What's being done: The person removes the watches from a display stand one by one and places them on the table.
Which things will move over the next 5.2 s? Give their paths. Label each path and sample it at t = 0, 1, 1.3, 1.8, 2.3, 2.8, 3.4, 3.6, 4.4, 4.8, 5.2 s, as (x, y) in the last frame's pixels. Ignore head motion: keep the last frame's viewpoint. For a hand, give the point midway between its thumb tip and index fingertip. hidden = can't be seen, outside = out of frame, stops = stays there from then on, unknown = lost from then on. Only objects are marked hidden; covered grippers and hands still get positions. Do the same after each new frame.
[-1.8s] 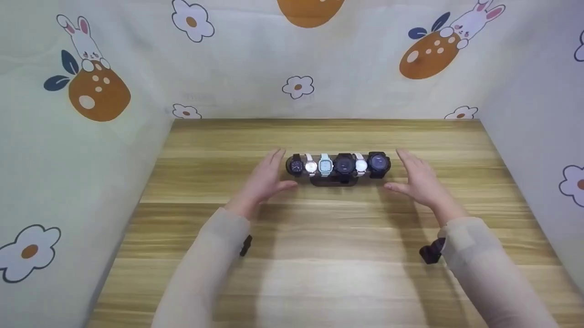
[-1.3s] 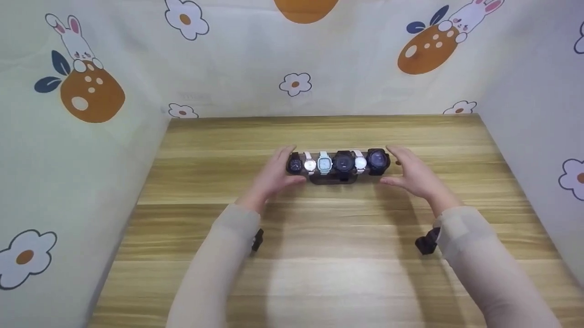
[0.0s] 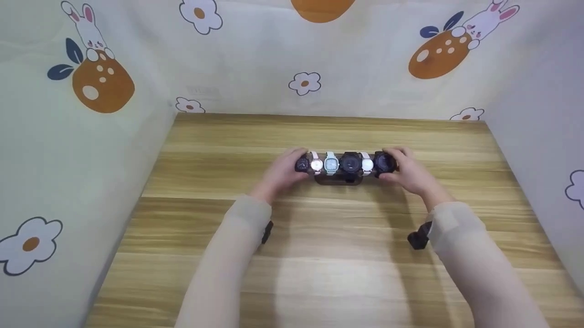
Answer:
large black watch with long strap: (384, 163) (395, 166) (397, 167) (400, 170) (404, 180) (396, 189) (365, 200) (354, 203) (328, 205) (316, 207) (312, 208)
right hand: (379, 165) (391, 170) (394, 171) (395, 174) (398, 183) (390, 192) (358, 203) (348, 206) (321, 207) (311, 209) (306, 210)

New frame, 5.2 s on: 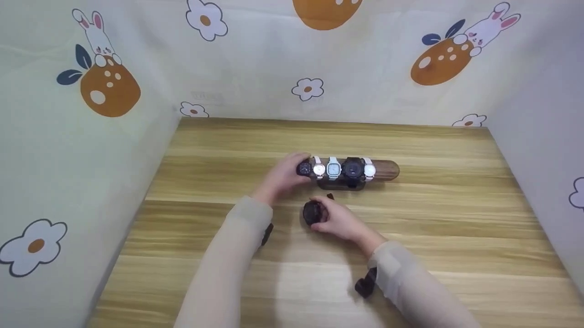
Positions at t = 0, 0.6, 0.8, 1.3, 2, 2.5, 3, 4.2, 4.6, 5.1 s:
large black watch with long strap: (314, 212) (302, 213) (300, 212) (300, 212) stops
right hand: (308, 214) (294, 214) (291, 215) (291, 214) (303, 206) (328, 200) (348, 197) (369, 177) (368, 175) (364, 174)

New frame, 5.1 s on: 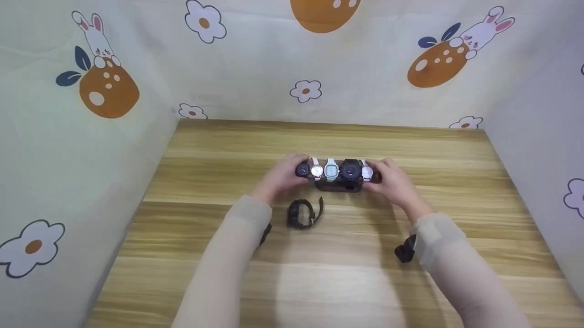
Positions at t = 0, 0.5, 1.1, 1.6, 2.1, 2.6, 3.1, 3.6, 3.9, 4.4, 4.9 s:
silver watch with white face: (367, 172) (367, 172) (369, 172) (376, 172) (384, 173) (392, 173) (394, 174) (396, 177) (394, 182) (382, 196) (369, 205)
right hand: (362, 176) (361, 174) (361, 175) (369, 175) (378, 175) (385, 176) (386, 177) (390, 179) (387, 184) (375, 197) (361, 206)

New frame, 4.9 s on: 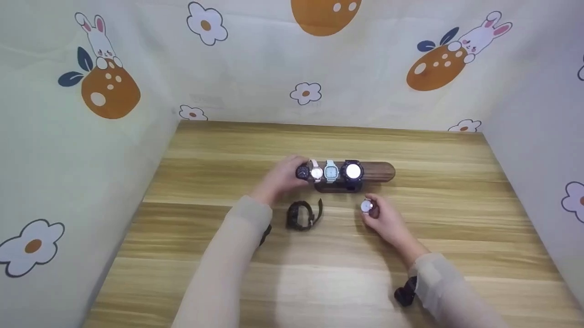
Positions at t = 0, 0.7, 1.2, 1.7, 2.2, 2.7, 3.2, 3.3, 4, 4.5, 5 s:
silver watch with white face: (369, 207) (350, 212) (342, 214) (340, 215) (340, 215) (339, 214) (345, 216) stops
right hand: (361, 208) (343, 213) (335, 216) (332, 216) (331, 216) (330, 216) (333, 211) (335, 210) (352, 200) (360, 191) (360, 181)

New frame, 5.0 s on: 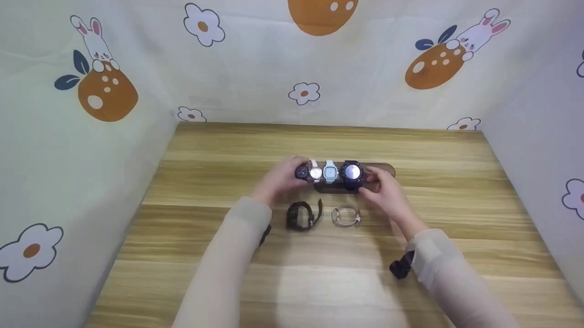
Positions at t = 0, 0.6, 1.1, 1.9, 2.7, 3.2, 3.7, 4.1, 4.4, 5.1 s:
large black round watch: (352, 173) (353, 173) (352, 173) (358, 172) (367, 173) (376, 173) (384, 173) (388, 173) (391, 174) (398, 181)
right hand: (360, 181) (354, 177) (352, 174) (356, 175) (366, 175) (376, 175) (383, 175) (387, 175) (388, 175) (394, 183)

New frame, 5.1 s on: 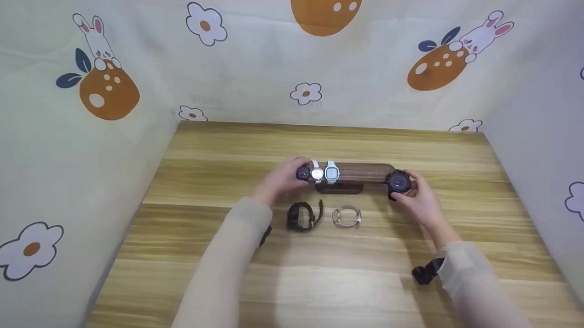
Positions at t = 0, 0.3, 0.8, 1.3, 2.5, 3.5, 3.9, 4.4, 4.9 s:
large black round watch: (399, 182) (399, 190) (389, 206) (383, 217) stops
right hand: (395, 185) (396, 192) (385, 208) (376, 218) (383, 191) (375, 176) stops

